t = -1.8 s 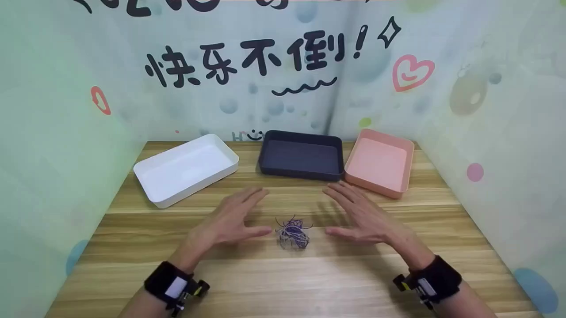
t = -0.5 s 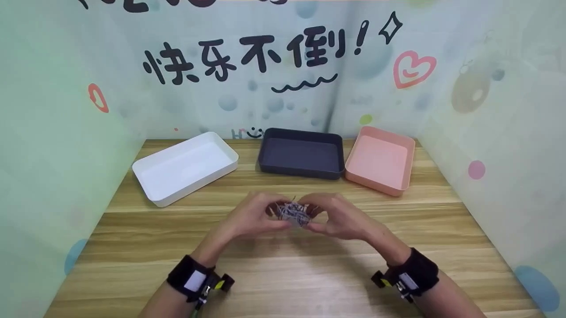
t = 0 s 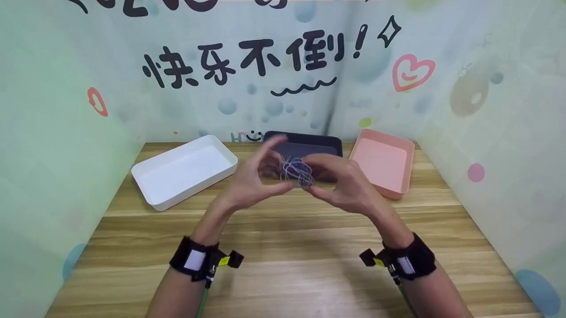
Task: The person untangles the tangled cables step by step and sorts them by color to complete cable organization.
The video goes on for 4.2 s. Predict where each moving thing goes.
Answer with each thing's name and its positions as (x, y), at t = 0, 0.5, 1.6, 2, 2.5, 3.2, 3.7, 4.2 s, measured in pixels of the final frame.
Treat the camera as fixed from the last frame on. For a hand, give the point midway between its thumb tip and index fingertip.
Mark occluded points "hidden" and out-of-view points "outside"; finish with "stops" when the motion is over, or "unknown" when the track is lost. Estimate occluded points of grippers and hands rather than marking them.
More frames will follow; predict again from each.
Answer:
tangled bundle of wires: (296, 171) (288, 154) (284, 160) (282, 163) (272, 161) (260, 156) (265, 161) (275, 166)
thin blue wire: hidden hidden (298, 157) (301, 158) (302, 155) (301, 149) (299, 160) (296, 171)
left hand: (289, 158) (292, 137) (287, 140) (288, 140) (280, 142) (271, 140) (278, 147) (285, 157)
right hand: (301, 171) (295, 155) (305, 154) (308, 154) (327, 146) (329, 139) (306, 151) (301, 167)

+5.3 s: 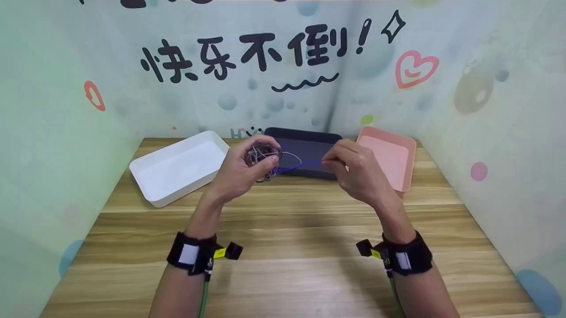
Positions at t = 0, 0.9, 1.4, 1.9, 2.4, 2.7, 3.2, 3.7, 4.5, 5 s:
tangled bundle of wires: (264, 159) (228, 145) (226, 144) (232, 144) (237, 147) (243, 147) (258, 160) (265, 167) (256, 157) (235, 145)
thin blue wire: (301, 167) (366, 137) (400, 127) (392, 144) (367, 162) (374, 160) stops
thin blue wire: hidden hidden hidden hidden hidden hidden hidden (287, 160) (295, 167) (296, 151)
left hand: (276, 146) (238, 130) (237, 128) (241, 128) (246, 131) (251, 132) (269, 148) (278, 162) (268, 147) (247, 129)
right hand: (322, 157) (370, 133) (403, 128) (393, 145) (377, 147) (358, 130) (312, 138) (296, 153) (305, 156) (326, 142)

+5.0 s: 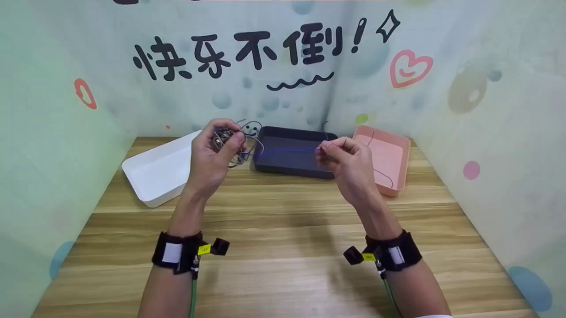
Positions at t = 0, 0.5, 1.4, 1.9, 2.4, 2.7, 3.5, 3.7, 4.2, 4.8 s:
tangled bundle of wires: (230, 144) (238, 148) (245, 151) (247, 152) (240, 148) (235, 146) (214, 139) (221, 141) (229, 142) (236, 145)
thin blue wire: (292, 150) (300, 147) (279, 166) (280, 166) (283, 165) (287, 162) (335, 142) (356, 125) (391, 132) (382, 142)
left hand: (242, 128) (250, 132) (258, 135) (260, 137) (253, 133) (247, 129) (223, 117) (229, 119) (240, 124) (245, 127)
right hand: (321, 141) (307, 144) (281, 161) (289, 160) (292, 160) (300, 159) (339, 139) (361, 127) (390, 131) (385, 146)

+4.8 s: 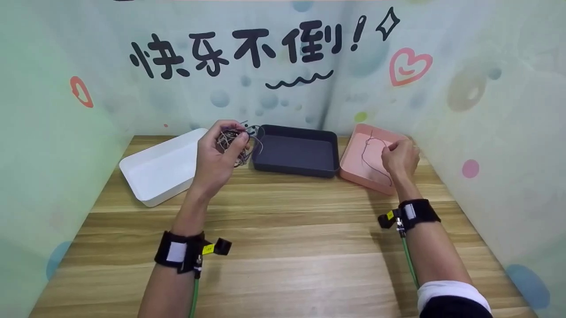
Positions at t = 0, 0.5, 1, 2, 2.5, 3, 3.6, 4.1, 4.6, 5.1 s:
tangled bundle of wires: (235, 144) (237, 145) (245, 150) (262, 158) (257, 156) (240, 147) (220, 141) (184, 136) (156, 133) (152, 132)
thin blue wire: (381, 141) (366, 156) (366, 158) (366, 165) stops
thin black wire: hidden hidden hidden (286, 151) (289, 150) (297, 149) (324, 142) (295, 148) (219, 156) (187, 170)
left hand: (244, 126) (248, 128) (256, 131) (276, 143) (267, 139) (249, 128) (230, 120) (190, 112) (160, 109) (155, 107)
right hand: (384, 145) (379, 140) (334, 132) (289, 145) (299, 144) (317, 145) (334, 138) (297, 138) (221, 146) (207, 147)

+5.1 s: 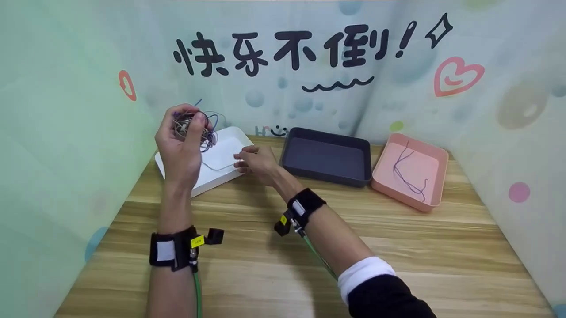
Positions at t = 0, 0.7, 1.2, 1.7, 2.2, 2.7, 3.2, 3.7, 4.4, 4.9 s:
tangled bundle of wires: (194, 131) (231, 136) (282, 157) (293, 165) (283, 164) (278, 158) (272, 152) (275, 153) (290, 161) (293, 167)
thin black wire: (220, 169) (242, 176) stops
thin white wire: hidden hidden (314, 157) (321, 165) (327, 163) (330, 160) (331, 154) (315, 151) (320, 173) (324, 174)
left hand: (199, 106) (241, 114) (295, 140) (306, 153) (297, 154) (292, 147) (286, 139) (289, 141) (305, 152) (306, 156)
right hand: (239, 146) (276, 151) (316, 154) (321, 162) (346, 151) (355, 147) (364, 142) (352, 147) (321, 167) (331, 164)

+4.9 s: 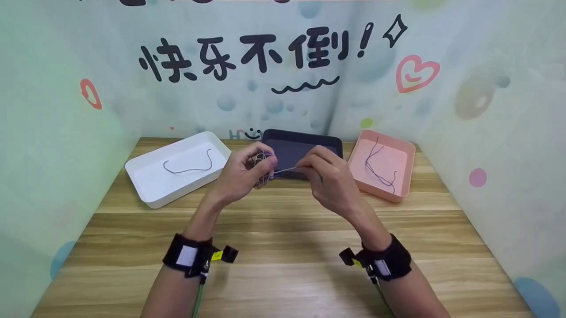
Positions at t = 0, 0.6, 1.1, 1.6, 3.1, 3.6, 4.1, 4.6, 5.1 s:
tangled bundle of wires: (261, 166) (243, 157) (224, 150) (224, 150) (265, 175) (259, 171) (243, 158) (233, 152) (239, 154)
thin white wire: (287, 170) (292, 160) (307, 148) (292, 152) (288, 160) stops
left hand: (273, 154) (256, 145) (233, 134) (235, 133) (274, 163) (270, 154) (252, 142) (244, 134) (251, 138)
right hand: (297, 161) (329, 145) (329, 135) (304, 144) (282, 161) (295, 158) (317, 156) (315, 162) (298, 157)

